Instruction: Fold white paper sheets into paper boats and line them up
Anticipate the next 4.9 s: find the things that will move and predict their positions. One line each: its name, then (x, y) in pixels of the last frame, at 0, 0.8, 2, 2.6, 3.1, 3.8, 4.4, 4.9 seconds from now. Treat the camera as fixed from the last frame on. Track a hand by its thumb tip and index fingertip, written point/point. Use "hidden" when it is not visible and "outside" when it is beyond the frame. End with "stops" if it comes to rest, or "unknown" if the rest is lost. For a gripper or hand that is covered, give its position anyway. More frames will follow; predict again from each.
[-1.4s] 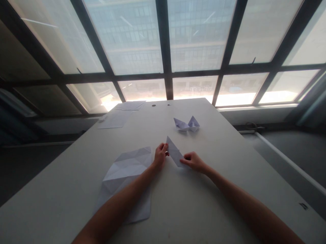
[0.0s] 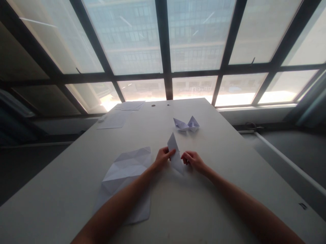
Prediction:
white paper boat: (175, 154) (182, 159) (180, 156) (179, 158) (182, 155) (181, 158) stops
left hand: (176, 150)/(175, 153) (183, 158)/(182, 155) (180, 153)/(181, 156) (181, 155)/(178, 159) (180, 154)/(182, 154) (181, 154)/(181, 158) (181, 154)/(182, 156) (181, 157)/(180, 159)

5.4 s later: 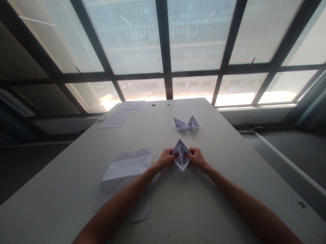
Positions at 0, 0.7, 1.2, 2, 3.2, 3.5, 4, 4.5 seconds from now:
white paper boat: (181, 155) (182, 155) (181, 156) (183, 155) (183, 159) (206, 139) (208, 123) (205, 125)
left hand: (181, 154)/(180, 156) (180, 156)/(182, 152) (180, 156)/(182, 151) (179, 158)/(181, 153) (168, 148)/(170, 145) (169, 149)/(171, 145) stops
right hand: (186, 154)/(189, 156) (186, 154)/(189, 155) (186, 155)/(187, 150) (186, 155)/(183, 147) (184, 155)/(185, 158) (205, 135)/(206, 137) (207, 121)/(209, 119) (206, 120)/(209, 119)

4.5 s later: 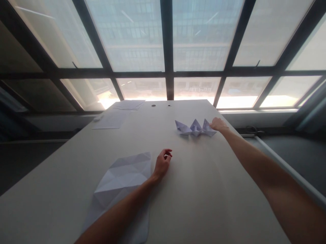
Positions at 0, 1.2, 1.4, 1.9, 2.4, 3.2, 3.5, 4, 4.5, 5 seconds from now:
creased white paper sheet: (123, 190) (154, 196) (182, 190) (185, 189) (188, 190) (192, 193) (191, 189) stops
left hand: (170, 157)/(172, 151) (161, 185)/(163, 170) (186, 182)/(187, 165) (175, 168)/(173, 156) (181, 172)/(180, 160) (189, 179)/(190, 164) (187, 175)/(185, 160) (184, 170)/(180, 157) (186, 176)/(187, 162) (189, 178)/(187, 162)
right hand: (210, 124)/(213, 123) (177, 160)/(174, 161) (180, 170)/(175, 161) unknown

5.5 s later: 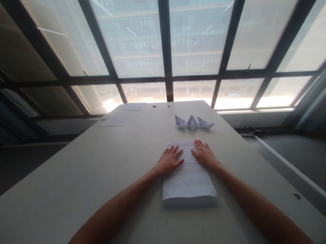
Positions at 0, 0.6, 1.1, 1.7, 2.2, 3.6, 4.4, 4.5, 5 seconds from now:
creased white paper sheet: (186, 171) (185, 172) (186, 172) (183, 164) (185, 162) (182, 160) (185, 169) (185, 170) (184, 174)
left hand: (182, 159)/(182, 150) (180, 158)/(183, 150) (188, 168)/(187, 154) (181, 158)/(180, 148) (186, 166)/(186, 153) (181, 161)/(180, 148) (179, 158)/(180, 152) (180, 160)/(180, 150) (183, 164)/(183, 150)
right hand: (193, 150)/(194, 142) (183, 160)/(182, 150) (191, 151)/(193, 143) (184, 159)/(180, 149) (188, 153)/(187, 145) (189, 153)/(189, 145) (183, 159)/(186, 164) (183, 160)/(186, 164) (184, 157)/(183, 148)

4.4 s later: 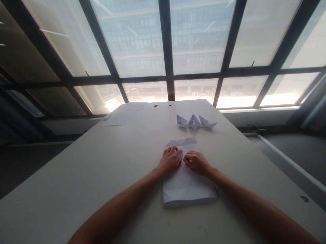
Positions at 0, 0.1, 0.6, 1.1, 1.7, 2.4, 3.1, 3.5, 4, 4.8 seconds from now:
creased white paper sheet: (186, 169) (187, 170) (186, 174) (188, 171) (188, 171) (187, 167) (186, 161) (184, 155) (183, 150) (184, 153)
left hand: (181, 158)/(182, 152) (182, 160)/(182, 150) (185, 164)/(185, 150) (187, 172)/(187, 151) (185, 172)/(185, 150) (185, 166)/(185, 151) (181, 158)/(182, 152) (175, 148)/(175, 148) (169, 142)/(168, 143) (184, 162)/(185, 151)
right hand: (185, 159)/(188, 164) (185, 160)/(188, 164) (186, 156)/(185, 147) (195, 149)/(195, 143) (190, 155)/(188, 146) (188, 156)/(186, 149) (190, 156)/(185, 155) (192, 149)/(190, 149) (194, 145)/(195, 148) (196, 150)/(196, 137)

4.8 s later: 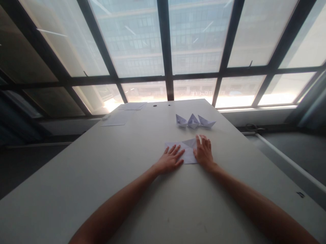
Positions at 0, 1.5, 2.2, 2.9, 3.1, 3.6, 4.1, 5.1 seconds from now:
creased white paper sheet: (184, 152) (181, 154) (183, 159) (184, 159) (183, 159) (184, 159) (184, 159) (184, 162)
left hand: (183, 161)/(185, 151) (166, 141)/(167, 135) (185, 160)/(183, 148) stops
right hand: (195, 149)/(195, 137) (189, 152)/(190, 144) (187, 155)/(187, 145) (189, 151)/(187, 142) (185, 157)/(182, 147) (188, 153)/(188, 144) (189, 153)/(189, 144) (187, 156)/(185, 147)

